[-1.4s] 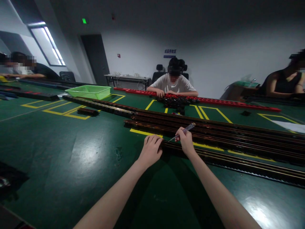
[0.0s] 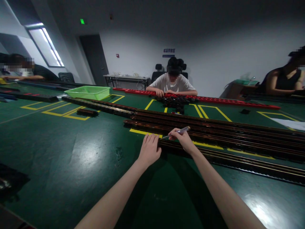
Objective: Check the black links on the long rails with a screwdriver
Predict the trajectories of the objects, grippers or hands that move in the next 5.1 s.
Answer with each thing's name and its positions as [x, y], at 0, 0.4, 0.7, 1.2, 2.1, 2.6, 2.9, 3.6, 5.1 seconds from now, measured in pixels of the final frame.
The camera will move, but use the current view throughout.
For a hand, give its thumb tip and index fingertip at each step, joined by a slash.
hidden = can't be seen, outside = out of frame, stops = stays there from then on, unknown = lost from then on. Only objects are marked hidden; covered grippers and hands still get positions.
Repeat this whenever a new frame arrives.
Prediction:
screwdriver with clear handle: [178, 133] [180, 132] [178, 133] [180, 133] [184, 132] stops
right hand: [170, 132]/[169, 135] [173, 132]/[172, 136] [170, 134]/[171, 137] [172, 133]/[172, 136] [177, 132]/[177, 135] stops

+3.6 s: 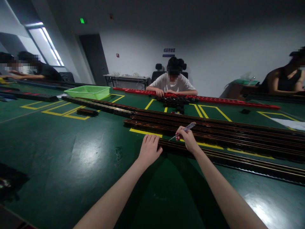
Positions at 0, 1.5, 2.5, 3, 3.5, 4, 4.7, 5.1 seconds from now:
long rail with black links: [231, 161] [230, 163] [224, 161] stops
left hand: [160, 145]/[160, 138] [160, 145]/[161, 139] [153, 143]/[158, 138] [162, 146]/[162, 139] stops

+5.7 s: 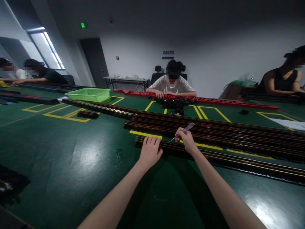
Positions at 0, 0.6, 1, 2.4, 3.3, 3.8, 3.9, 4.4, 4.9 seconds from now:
long rail with black links: [223, 160] [219, 159] [214, 158] stops
left hand: [160, 147]/[161, 141] [157, 146]/[161, 140] [153, 145]/[160, 140] [162, 148]/[162, 141] unknown

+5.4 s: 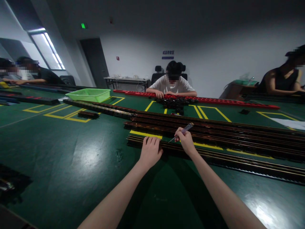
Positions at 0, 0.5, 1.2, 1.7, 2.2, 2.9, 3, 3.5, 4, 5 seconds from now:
long rail with black links: [213, 158] [204, 156] [203, 156] [204, 156] [204, 156] [204, 156] [204, 156] [204, 156] [204, 156] [200, 155]
left hand: [161, 147]/[160, 142] [154, 145]/[158, 140] [157, 145]/[160, 140] [161, 147]/[161, 141] [161, 147]/[161, 141] [161, 147]/[161, 141] [161, 147]/[161, 141] [161, 147]/[161, 141] [161, 147]/[161, 141] [158, 146]/[160, 140]

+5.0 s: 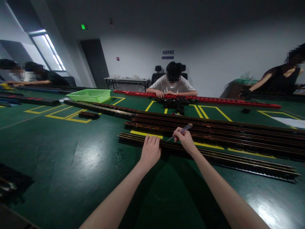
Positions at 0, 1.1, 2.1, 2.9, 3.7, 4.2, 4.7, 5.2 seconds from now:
long rail with black links: [201, 155] [195, 154] [195, 153] [195, 153] [196, 153] [195, 153] [195, 153] [190, 152]

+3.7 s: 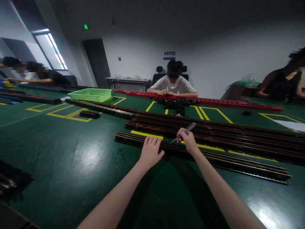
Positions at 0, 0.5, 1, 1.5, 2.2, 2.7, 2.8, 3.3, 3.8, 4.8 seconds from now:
long rail with black links: [196, 155] [196, 154] [195, 154] [190, 153] [185, 151] stops
left hand: [162, 148]/[162, 141] [162, 148]/[162, 141] [162, 147]/[161, 142] [158, 146]/[159, 140] [154, 145]/[161, 140] [162, 147]/[162, 139] stops

